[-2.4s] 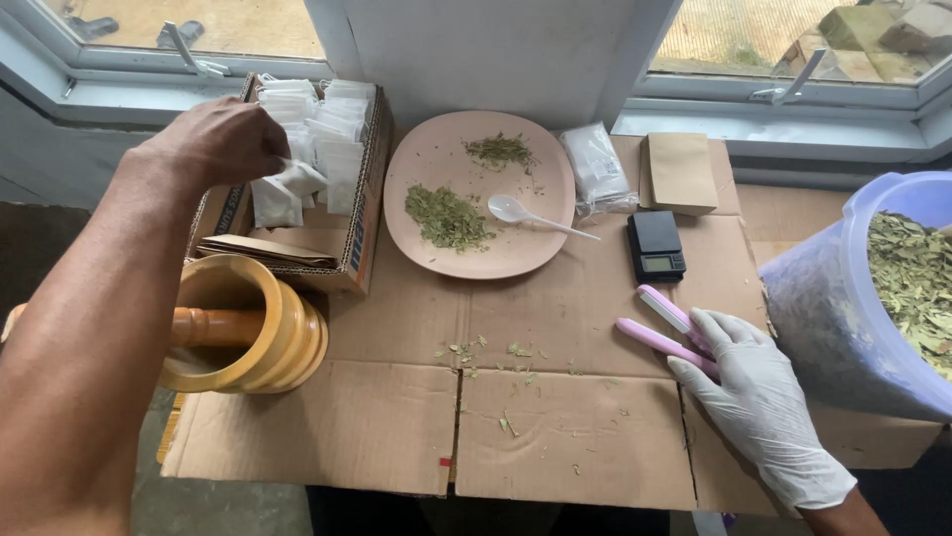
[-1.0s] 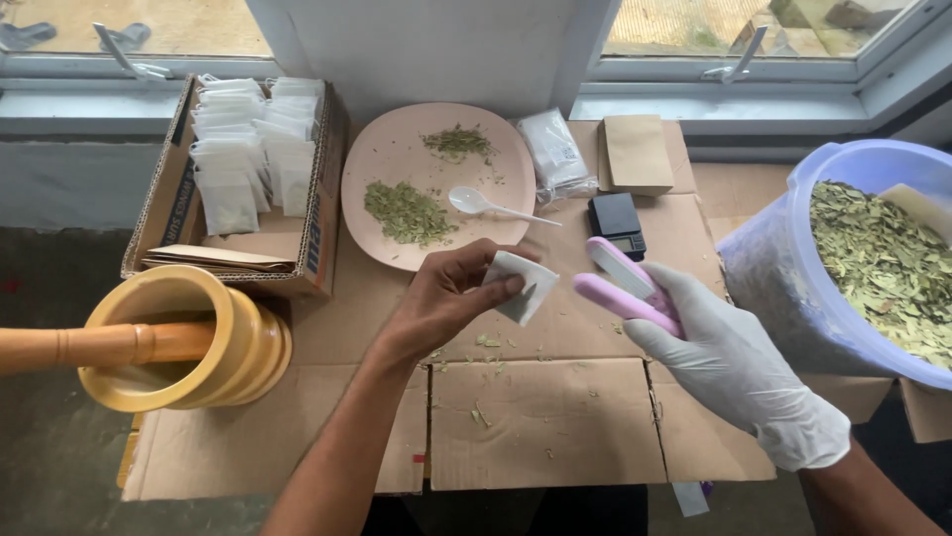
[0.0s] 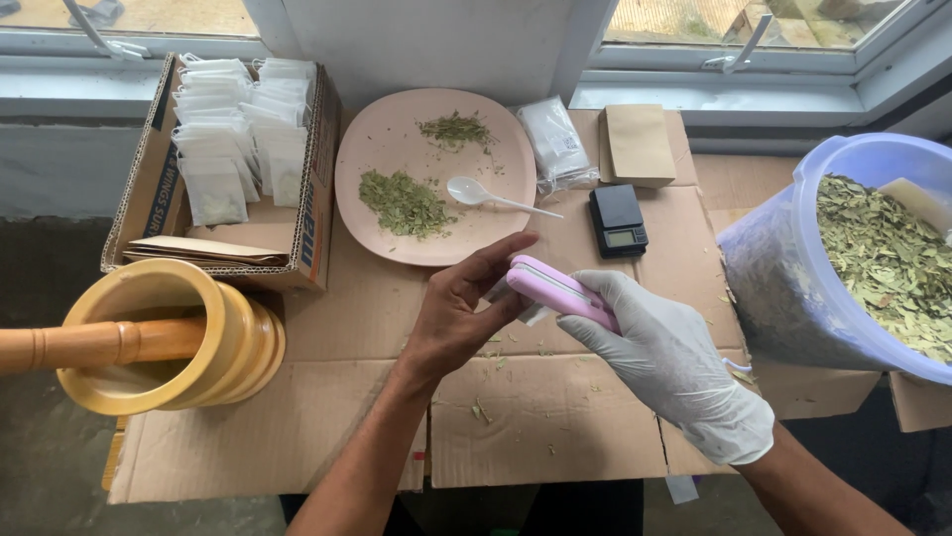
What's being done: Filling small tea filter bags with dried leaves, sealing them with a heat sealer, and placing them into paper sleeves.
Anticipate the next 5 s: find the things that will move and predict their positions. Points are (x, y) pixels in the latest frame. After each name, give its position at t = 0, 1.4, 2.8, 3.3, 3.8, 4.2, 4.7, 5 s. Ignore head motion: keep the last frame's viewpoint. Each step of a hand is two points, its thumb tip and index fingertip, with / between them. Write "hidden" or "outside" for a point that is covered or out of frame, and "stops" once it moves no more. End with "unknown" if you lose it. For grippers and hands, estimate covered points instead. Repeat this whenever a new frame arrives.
white filled tea bag: (524, 302) (527, 310) (526, 312) (527, 311) (530, 310) (530, 308) (511, 281) (498, 277)
pink heat sealer: (577, 299) (568, 300) (566, 299) (570, 298) (573, 298) (575, 297) (650, 296) (662, 317)
left hand: (530, 295)/(531, 239) (527, 306)/(537, 288) (534, 308)/(538, 294) (537, 309)/(539, 301) (534, 308)/(538, 302) (536, 307)/(539, 298) (506, 289)/(504, 300) (506, 286)/(506, 287)
right hand: (570, 322)/(578, 280) (568, 323)/(572, 292) (565, 324)/(572, 286) (565, 323)/(576, 283) (566, 321)/(574, 283) (564, 322)/(574, 275) (643, 322)/(646, 290) (643, 339)/(657, 287)

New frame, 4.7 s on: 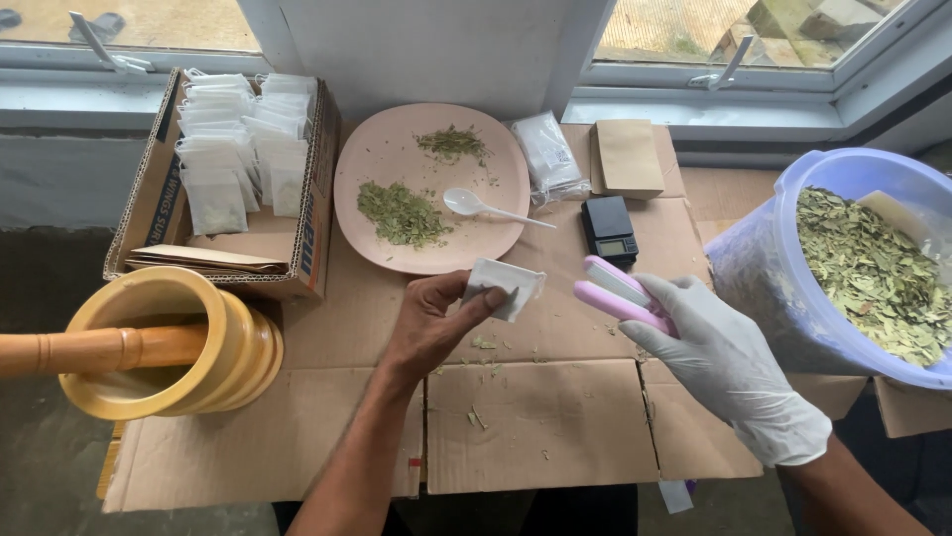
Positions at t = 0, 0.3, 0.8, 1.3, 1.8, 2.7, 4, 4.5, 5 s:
white filled tea bag: (504, 289) (492, 285) (465, 283) (455, 282) (458, 282) (468, 291) (501, 321) (484, 312) (592, 232)
pink heat sealer: (637, 302) (653, 323) (651, 325) (667, 332) stops
brown paper sleeve: (628, 155) (628, 155) (628, 155) (628, 155) (631, 148) (628, 154) (494, 291) (485, 298) (480, 311)
left hand: (499, 297)/(498, 308) (499, 294)/(499, 295) (472, 290)/(473, 289) (459, 285)/(465, 288) (461, 283)/(465, 288) (473, 298)/(478, 292) (507, 330)/(510, 320) (500, 327)/(504, 319) (467, 317)/(474, 299)
right hand: (632, 329)/(635, 298) (634, 346)/(646, 295) (620, 347)/(645, 299) (650, 192)/(640, 154) (649, 190)/(649, 177) (643, 178)/(646, 182) (504, 294)/(490, 279) (499, 321)/(509, 306) (617, 224)/(589, 168)

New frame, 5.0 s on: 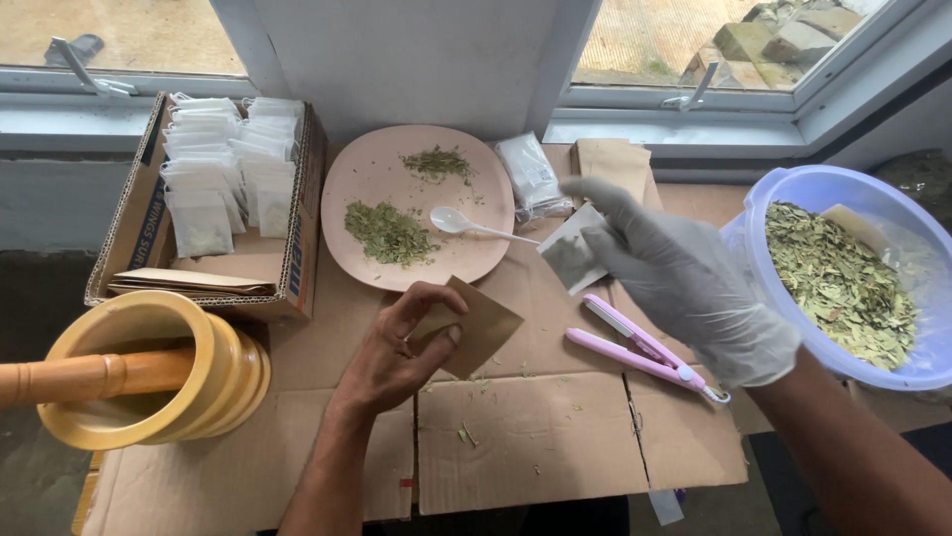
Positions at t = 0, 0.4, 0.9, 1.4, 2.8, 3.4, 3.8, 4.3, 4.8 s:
white filled tea bag: (574, 249) hidden hidden hidden hidden hidden hidden hidden (568, 317)
brown paper sleeve: (469, 328) (480, 332) (475, 316) (484, 309) (501, 323) (500, 325) (506, 336) (503, 329) (495, 331)
left hand: (455, 333)/(461, 315) (461, 344)/(467, 290) (473, 323)/(466, 275) (488, 311)/(484, 276) (502, 367)/(508, 269) (506, 361)/(504, 265) (532, 373)/(527, 275) (528, 363)/(524, 270) (529, 365)/(497, 270)
right hand: (598, 241)/(570, 187) (521, 319)/(500, 313) (513, 315)/(504, 311) (506, 314)/(503, 314) (510, 332)/(513, 325) (525, 322)/(534, 317) (546, 330)/(531, 332) (536, 337)/(520, 327) (570, 310)/(583, 302)

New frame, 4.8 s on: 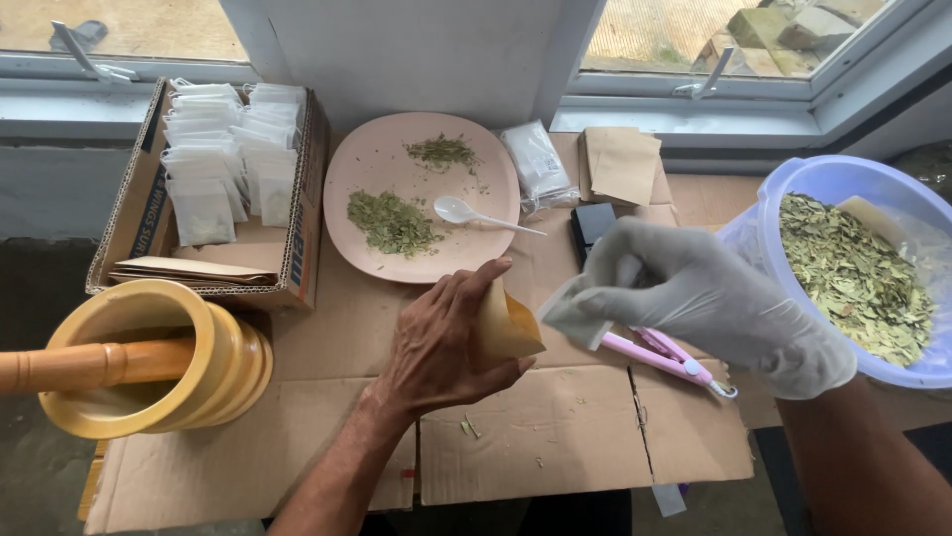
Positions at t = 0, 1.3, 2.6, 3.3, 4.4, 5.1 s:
white filled tea bag: (576, 311) (522, 282) (501, 280) hidden hidden hidden
brown paper sleeve: (500, 325) (490, 310) (477, 295) (483, 295) (500, 275) (488, 294)
left hand: (534, 359)/(503, 262) (520, 331)/(479, 250) (495, 309)/(474, 245) (504, 311)/(484, 246) (442, 279)/(459, 272) (462, 291)/(486, 302)
right hand: (577, 304)/(591, 296) (520, 296)/(514, 270) (481, 314)/(478, 283) (469, 326)/(462, 298) (523, 273)/(523, 256) (505, 303)/(488, 279)

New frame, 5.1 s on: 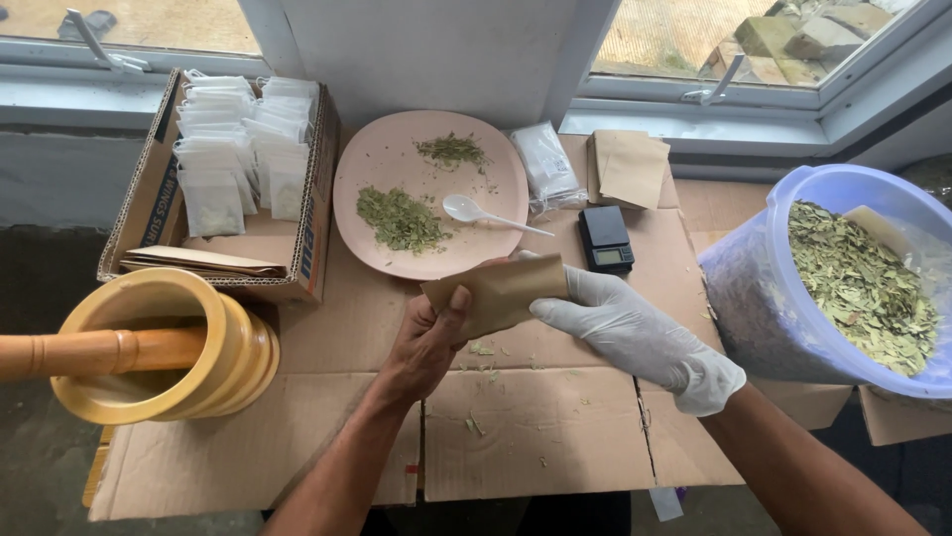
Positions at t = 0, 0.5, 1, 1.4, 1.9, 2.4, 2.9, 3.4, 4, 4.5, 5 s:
brown paper sleeve: (498, 293) (497, 300) (492, 318) (494, 328) (501, 329) (502, 325) (498, 312) (492, 315) (491, 315) (494, 313) (482, 300)
left hand: (473, 290)/(496, 302) (503, 309)/(503, 327) (505, 337)/(524, 283) (502, 338)/(531, 300) (454, 285)/(521, 264) (498, 317)/(521, 297) (493, 306)/(514, 303) (485, 321)/(496, 317) (467, 304)/(494, 297) (463, 299)/(497, 290) (441, 288)/(480, 265)
right hand: (516, 303)/(499, 279) (515, 313)/(504, 281) (505, 350)/(486, 328) (501, 355)/(492, 347) (500, 370)/(493, 356) (499, 348)/(485, 330) (537, 316)/(533, 280) (580, 295)/(544, 276) (580, 301)/(574, 297) (562, 264)/(534, 231) (552, 287)/(538, 258)

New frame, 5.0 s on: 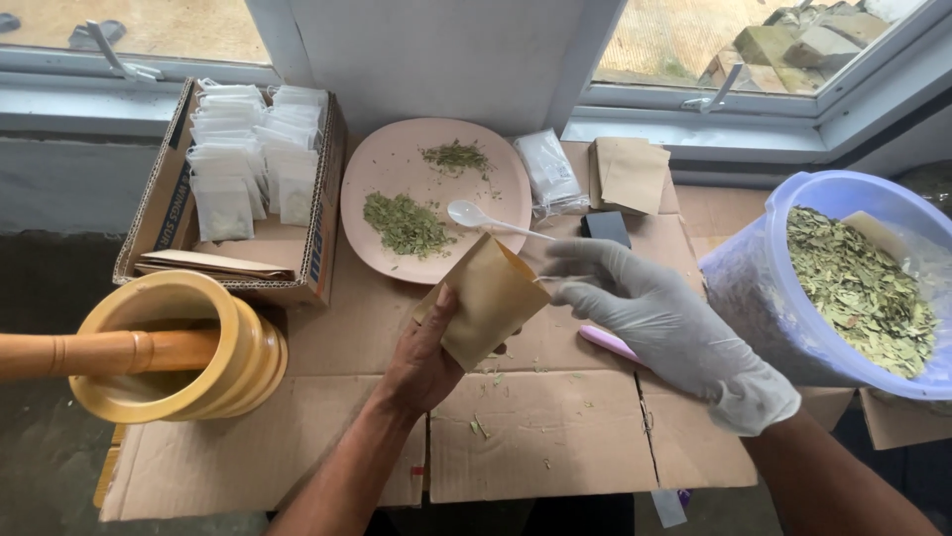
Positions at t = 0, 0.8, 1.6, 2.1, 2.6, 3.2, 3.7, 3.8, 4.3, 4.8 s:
brown paper sleeve: (488, 301) (502, 309) (491, 301) (540, 363) (538, 324) (539, 320) (527, 326) (527, 321) (512, 293) (502, 292)
left hand: (449, 289)/(486, 266) (472, 302)/(509, 290) (467, 306)/(490, 300) (509, 344)/(529, 343) (505, 331)/(525, 307) (507, 336)/(521, 312) (512, 336)/(526, 309) (510, 332)/(525, 301) (496, 297)/(508, 265) (490, 285)/(509, 264)
right hand: (557, 287)/(544, 259) (541, 264)/(508, 224) (537, 308)/(536, 286) (582, 316)/(548, 292) (585, 292)/(567, 261) (588, 334)/(593, 341) (554, 303)/(546, 309) (556, 310)/(550, 305) (544, 295)/(523, 270) (524, 287)/(489, 274)

